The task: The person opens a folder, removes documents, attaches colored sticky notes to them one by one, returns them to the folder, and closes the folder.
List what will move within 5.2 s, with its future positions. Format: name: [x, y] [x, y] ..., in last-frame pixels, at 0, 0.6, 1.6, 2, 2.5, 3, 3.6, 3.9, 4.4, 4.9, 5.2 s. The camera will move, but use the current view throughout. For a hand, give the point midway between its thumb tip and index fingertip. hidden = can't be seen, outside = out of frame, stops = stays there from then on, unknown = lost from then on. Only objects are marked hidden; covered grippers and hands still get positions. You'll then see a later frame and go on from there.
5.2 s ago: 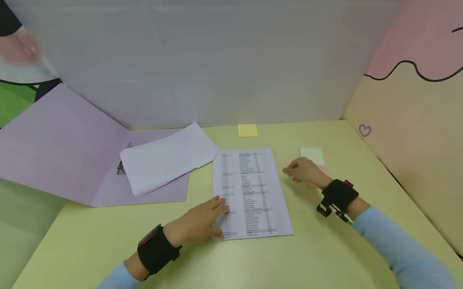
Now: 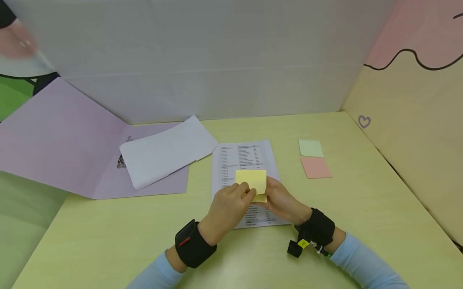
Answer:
yellow sticky note pad: [252, 189] [253, 191] [253, 185] [253, 185] [252, 184] [253, 184] [253, 183] [254, 184] [259, 179] [294, 137] [287, 139]
single yellow sticky note: [252, 181] [252, 179] [251, 173] [250, 172] [252, 172] [250, 170] [249, 164] [250, 163] [247, 163] [251, 167] [251, 169]
left hand: [245, 193] [245, 189] [241, 180] [239, 178] [238, 178] [235, 176] [232, 173] [232, 172] [231, 170] [235, 173] [235, 174]
right hand: [246, 178] [247, 177] [246, 173] [246, 173] [246, 174] [247, 174] [248, 174] [249, 175] [256, 169] [291, 135] [287, 137]

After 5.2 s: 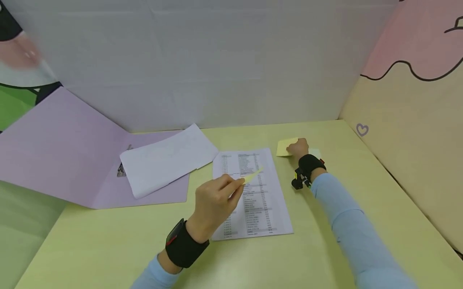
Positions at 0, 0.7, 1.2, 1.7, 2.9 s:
single yellow sticky note: [252, 177] [253, 178] [243, 186] [243, 193] hidden
left hand: [236, 182] [236, 183] [233, 191] [238, 202] unknown
right hand: [286, 144] [282, 144] [246, 175] [251, 185] unknown

